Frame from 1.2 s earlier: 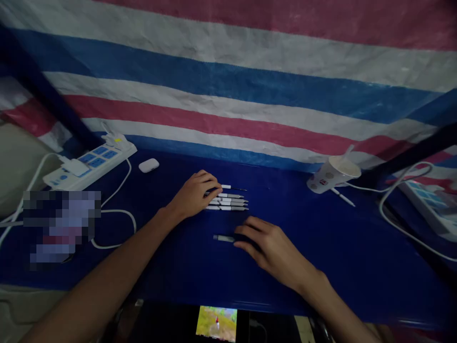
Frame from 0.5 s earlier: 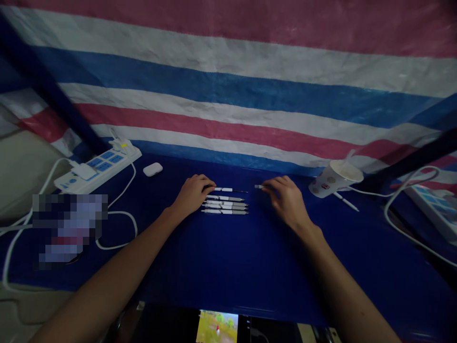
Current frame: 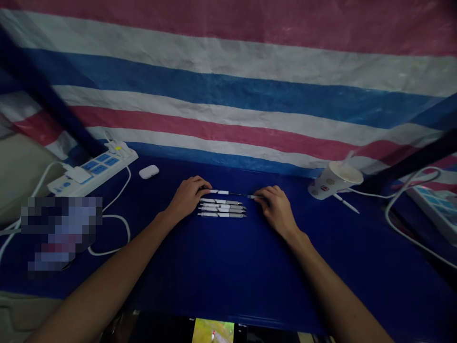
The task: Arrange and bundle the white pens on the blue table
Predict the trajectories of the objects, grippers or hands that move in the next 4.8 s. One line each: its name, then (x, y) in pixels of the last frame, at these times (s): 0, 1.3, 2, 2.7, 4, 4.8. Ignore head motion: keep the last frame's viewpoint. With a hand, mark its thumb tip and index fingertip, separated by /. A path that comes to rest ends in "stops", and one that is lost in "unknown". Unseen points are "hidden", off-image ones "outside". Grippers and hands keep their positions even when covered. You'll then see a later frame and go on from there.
white pen: (220, 192) (228, 197) (229, 198) (230, 192) stops
left hand: (210, 189)/(213, 189) (218, 193)/(222, 192) (220, 196)/(222, 194) (219, 191)/(220, 189) (217, 190)/(219, 189) (215, 188)/(217, 186)
right hand: (258, 198)/(254, 197) (253, 200)/(250, 199) (252, 199)/(249, 195) (252, 197)/(250, 188) (271, 194)/(268, 190) (259, 195)/(256, 192)

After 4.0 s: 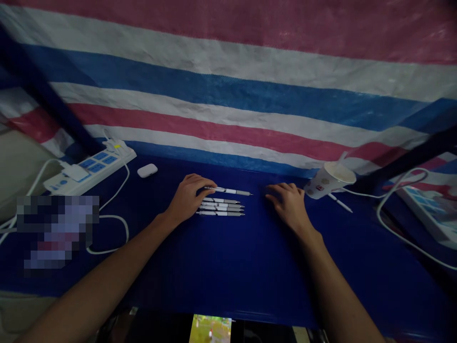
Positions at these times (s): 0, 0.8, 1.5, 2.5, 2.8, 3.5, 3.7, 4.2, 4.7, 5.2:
white pen: (227, 191) (227, 188) (228, 191) (226, 203) (227, 205) (228, 202) (225, 200) (225, 198) (228, 203) (225, 201)
grey pen grip section: (243, 193) (243, 190) (243, 194) (237, 205) (237, 207) (237, 203) (234, 201) (234, 200) (236, 204) (232, 202)
left hand: (215, 189)/(217, 188) (213, 187)/(215, 185) (216, 190)/(218, 188) (224, 204)/(228, 199) (226, 208)/(232, 203) (226, 204)/(232, 200) (224, 202)/(229, 198) (224, 201)/(229, 198) (227, 206)/(233, 199) (228, 205)/(226, 202)
right hand: (268, 193)/(265, 189) (256, 194)/(253, 191) (252, 198)/(250, 193) (244, 199)/(249, 219) (243, 199)/(247, 219) (239, 207)/(235, 197) (244, 204)/(239, 200) (240, 206)/(238, 194) (238, 208)/(236, 201) (239, 206)/(238, 210)

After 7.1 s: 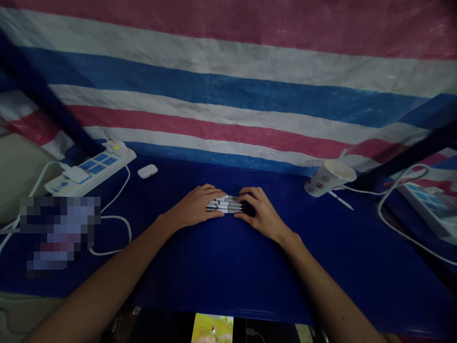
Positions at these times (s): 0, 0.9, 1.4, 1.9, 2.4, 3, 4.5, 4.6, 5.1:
left hand: (224, 214)/(230, 196) (225, 201)/(227, 195) (225, 199)/(221, 210) (223, 195)/(223, 188) (218, 189)/(211, 205) (222, 200)/(222, 199) (228, 208)/(225, 202) (228, 208)/(225, 202) (225, 202)/(226, 198)
right hand: (235, 216)/(235, 203) (241, 203)/(235, 206) (245, 206)/(236, 202) (247, 197)/(249, 208) (247, 200)/(245, 207) (247, 201)/(243, 206) (243, 206)/(237, 206) (242, 207)/(237, 206) (243, 205)/(235, 202)

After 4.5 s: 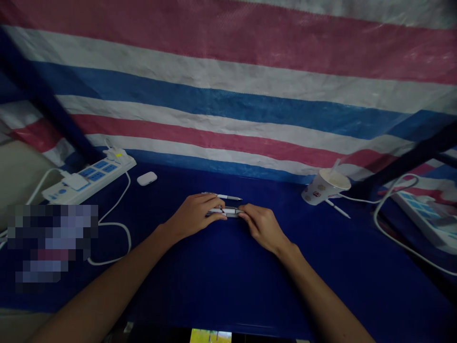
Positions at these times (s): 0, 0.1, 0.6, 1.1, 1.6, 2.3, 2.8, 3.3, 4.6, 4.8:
white pen: (226, 211) (225, 211) (226, 208) (225, 205) (226, 206) (224, 205) (223, 203) (220, 221) stops
grey pen grip section: (239, 212) (238, 212) (239, 210) (242, 205) (243, 205) (247, 200) (256, 195) (262, 194) (238, 207) (238, 207)
left hand: (227, 216)/(223, 210) (226, 216)/(224, 210) (224, 210)/(225, 206) (222, 206)/(222, 206) (221, 207)/(223, 207) (220, 206)/(221, 211) (220, 204)/(221, 206) (220, 222)/(218, 221) (225, 215)/(225, 214) (226, 211)/(222, 210)
right hand: (241, 214)/(236, 214) (241, 215)/(235, 214) (241, 213)/(233, 210) (241, 210)/(242, 195) (245, 207)/(243, 204) (250, 203)/(249, 195) (264, 195)/(264, 190) (270, 192)/(270, 192) (244, 207)/(246, 212) (247, 205)/(248, 215)

